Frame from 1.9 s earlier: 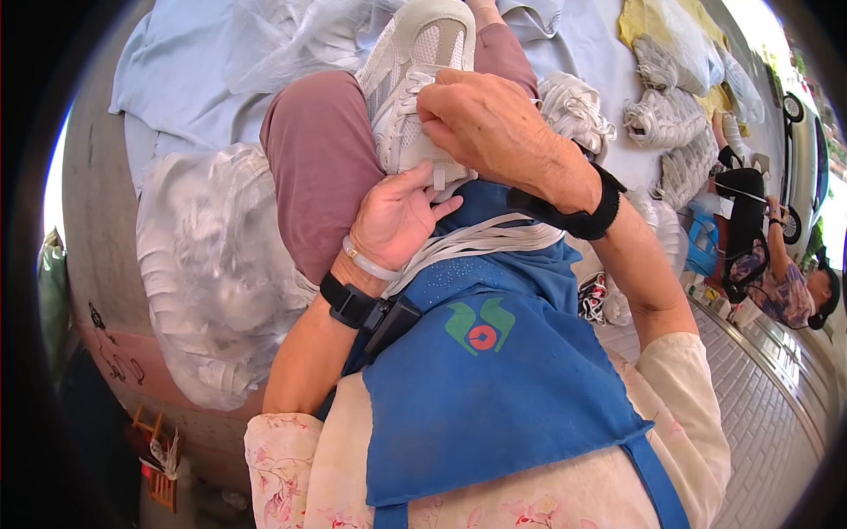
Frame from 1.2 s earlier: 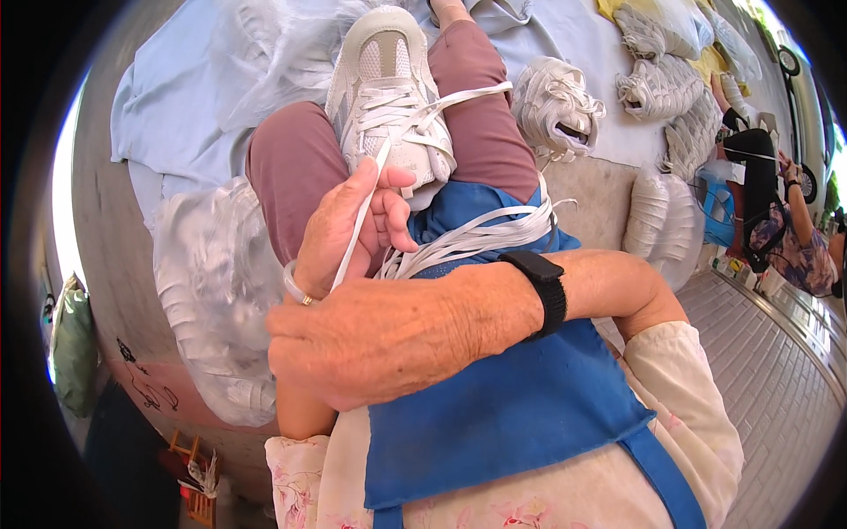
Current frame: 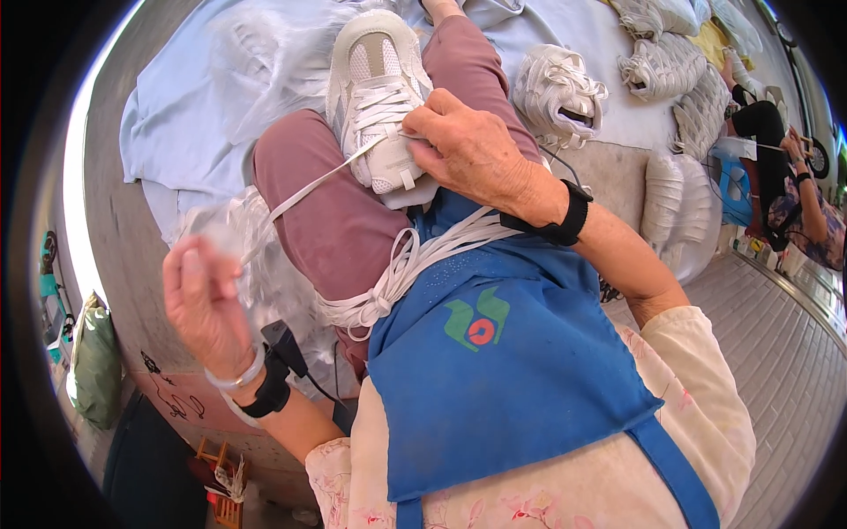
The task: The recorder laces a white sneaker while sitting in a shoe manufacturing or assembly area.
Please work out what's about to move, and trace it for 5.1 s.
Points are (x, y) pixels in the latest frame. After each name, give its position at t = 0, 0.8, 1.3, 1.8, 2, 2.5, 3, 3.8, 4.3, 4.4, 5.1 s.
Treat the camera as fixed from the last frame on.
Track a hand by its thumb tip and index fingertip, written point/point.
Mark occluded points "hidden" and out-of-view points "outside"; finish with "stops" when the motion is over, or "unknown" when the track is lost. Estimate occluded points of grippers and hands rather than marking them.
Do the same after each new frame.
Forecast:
left hand: (192, 254)/(203, 238) (361, 152)/(357, 144) (344, 157)/(350, 145) (368, 142)/(358, 142) (362, 147)/(355, 144) (341, 150)/(343, 148) (343, 165)/(381, 139) (324, 176)/(325, 156) (324, 190)/(332, 191) (336, 189)/(342, 190) (326, 151)/(327, 144)
right hand: (418, 145)/(416, 129) (409, 136)/(410, 128) (413, 134)/(408, 124) (419, 129)/(413, 126) (411, 131)/(403, 122) (405, 145)/(404, 130) (422, 159)/(435, 142) (491, 123)/(491, 114) (512, 98)/(515, 98) (525, 93)/(528, 92) (496, 137)/(496, 134)

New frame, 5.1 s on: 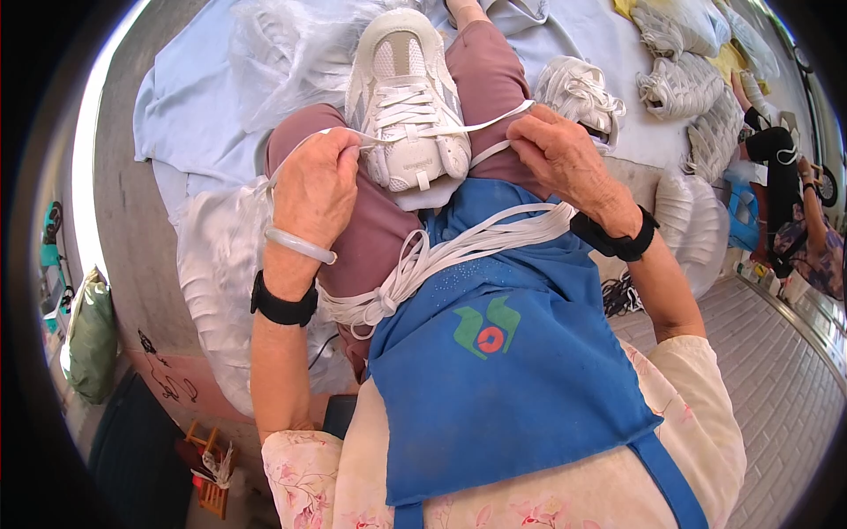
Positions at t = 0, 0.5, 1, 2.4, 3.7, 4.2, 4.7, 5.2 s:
white sneaker: (404, 106) (404, 106) (404, 106) (407, 104) (409, 105) (405, 94) (423, 103) (425, 108)
white shoelace: (408, 126) (411, 126) (412, 127) (412, 120) (405, 116) (399, 102) (421, 121) (428, 135)
left hand: (349, 145)/(350, 138) (359, 141)/(359, 138) (363, 142)/(359, 136) (367, 149)/(376, 130) (426, 149)/(428, 138) (432, 128)/(432, 121) (417, 187)/(413, 187) (410, 387)/(420, 381)
right hand: (517, 147)/(518, 144) (534, 152)/(533, 146) (523, 156)/(526, 153) (489, 164)/(490, 154) (458, 131)/(459, 129) (456, 142)/(456, 127) (480, 170)/(483, 149) (409, 301)/(409, 285)

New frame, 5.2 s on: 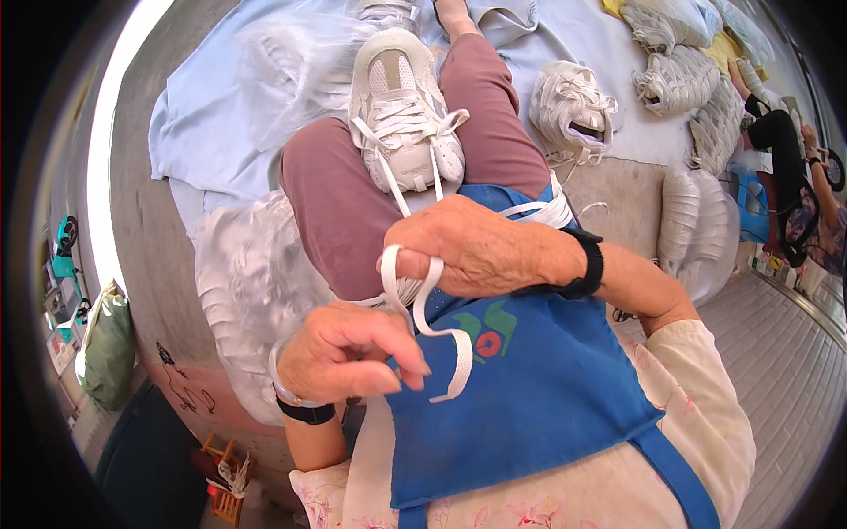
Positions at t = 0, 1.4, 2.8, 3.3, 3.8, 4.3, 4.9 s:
left hand: (392, 367)/(405, 365) (362, 137)/(353, 136) (416, 216)/(424, 215) (414, 205)/(424, 225) (448, 254)/(447, 292) (138, 316)/(146, 328) (303, 214)/(307, 186)
right hand: (397, 292)/(399, 277) (406, 437)/(413, 423) (444, 217)/(435, 186) (446, 155)/(454, 136) (439, 160)/(421, 180) (523, 89)/(516, 100) (563, 155)/(549, 151)

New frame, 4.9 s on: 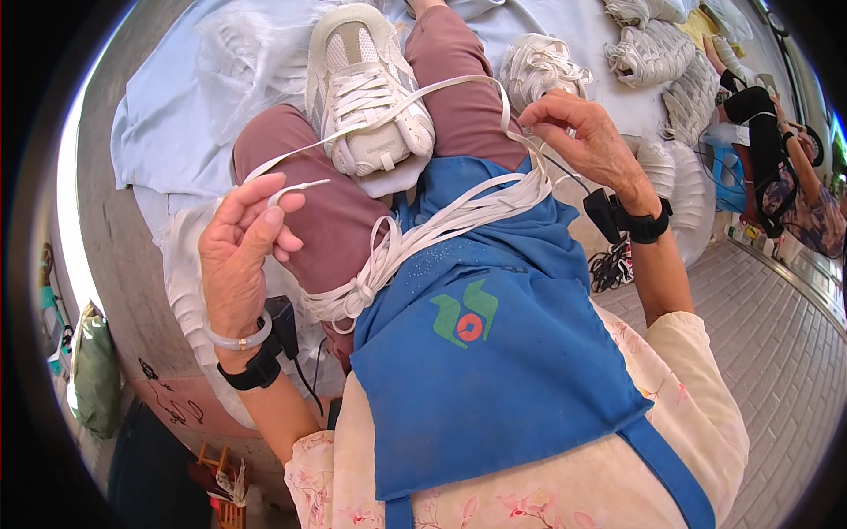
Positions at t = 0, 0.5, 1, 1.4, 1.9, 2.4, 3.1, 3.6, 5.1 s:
white shoelace: (371, 114) (372, 113) (365, 115) (367, 116) (361, 112) (365, 110) (360, 98) (357, 93) (363, 106)
left hand: (263, 209)/(266, 177) (314, 184)/(315, 172) (316, 157)/(315, 155) (315, 147)/(313, 147) (332, 138)/(322, 134) (350, 162)/(318, 140) (325, 142)/(329, 121) (344, 128)/(340, 124) (383, 161)/(406, 188)
right hand: (540, 127)/(524, 124) (519, 206)/(518, 195) (446, 132)/(441, 126) (428, 109)/(427, 105) (412, 125)/(415, 117) (405, 153)/(422, 128) (410, 120)/(411, 107) (393, 132)/(401, 122) (357, 275)/(357, 265)

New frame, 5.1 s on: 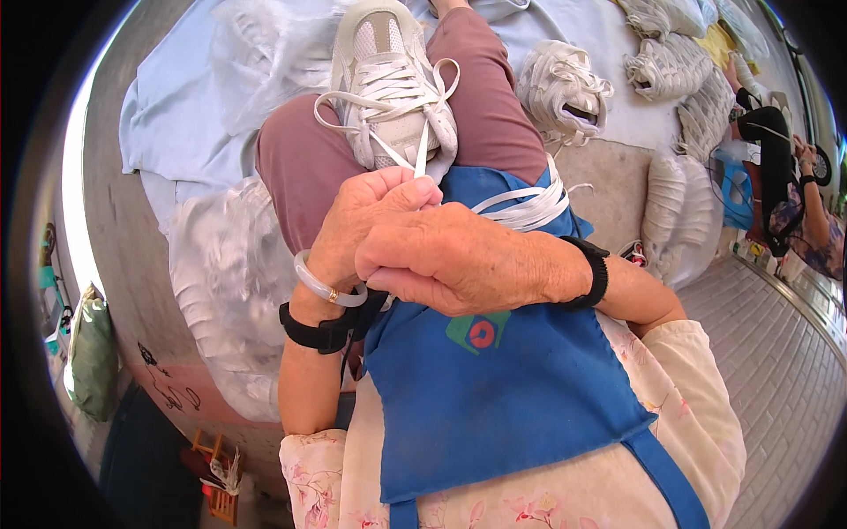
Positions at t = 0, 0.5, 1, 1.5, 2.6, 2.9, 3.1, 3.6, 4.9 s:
white sneaker: (390, 90) (390, 90) (390, 90) (391, 87) (391, 82) (392, 83) (391, 83) (390, 84) (363, 91)
white shoelace: (394, 108) (396, 114) (391, 114) (386, 103) (381, 98) (381, 97) (380, 98) (383, 96) (376, 111)
left hand: (410, 166)/(429, 194) (260, 180)/(276, 191) (263, 177)/(287, 186) (408, 131)/(420, 129) (422, 127)/(428, 123) (424, 130)/(430, 122) (426, 131)/(431, 121) (425, 128)/(422, 125) (337, 145)/(340, 139)
right hand: (382, 283)/(383, 273) (506, 107)/(500, 122) (508, 153)/(491, 144) (497, 116)/(488, 107) (452, 119)/(460, 112) (450, 119)/(452, 112) (460, 130)/(456, 117) (454, 127)/(454, 114) (397, 156)/(391, 143)

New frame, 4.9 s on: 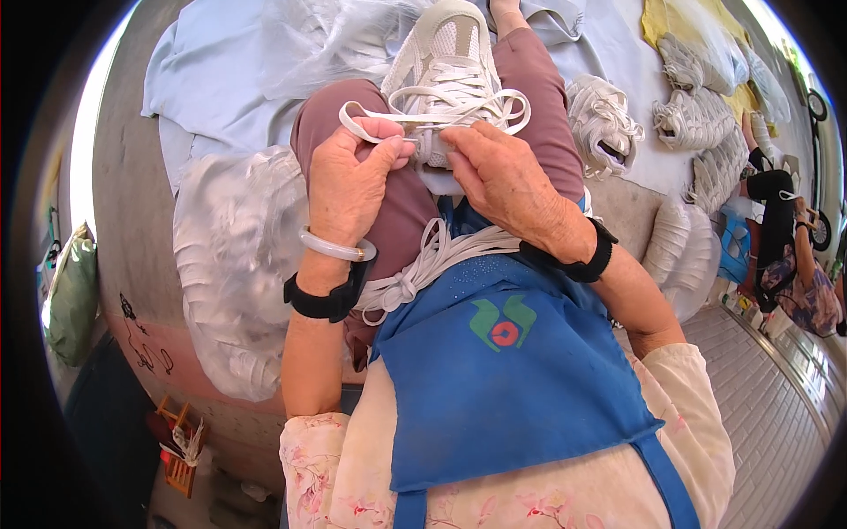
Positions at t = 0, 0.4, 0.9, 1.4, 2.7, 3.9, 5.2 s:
white sneaker: (447, 90) (428, 79) (442, 72) (436, 62) (445, 47) (447, 39) (448, 32)
white shoelace: (445, 112) (439, 105) (455, 91) (457, 87) (467, 69) hidden hidden
left hand: (399, 136)/(401, 130) (400, 131)/(395, 128) (418, 112)/(407, 114) (430, 105)/(422, 107) (491, 109)/(477, 97) (510, 109)/(472, 71) (517, 102)/(486, 60)
right hand: (455, 161)/(452, 146) (440, 148)/(441, 143) (460, 129)/(459, 123) (469, 123)/(469, 116) (508, 96)/(510, 79) (531, 95)/(548, 89) (490, 80)/(499, 61)

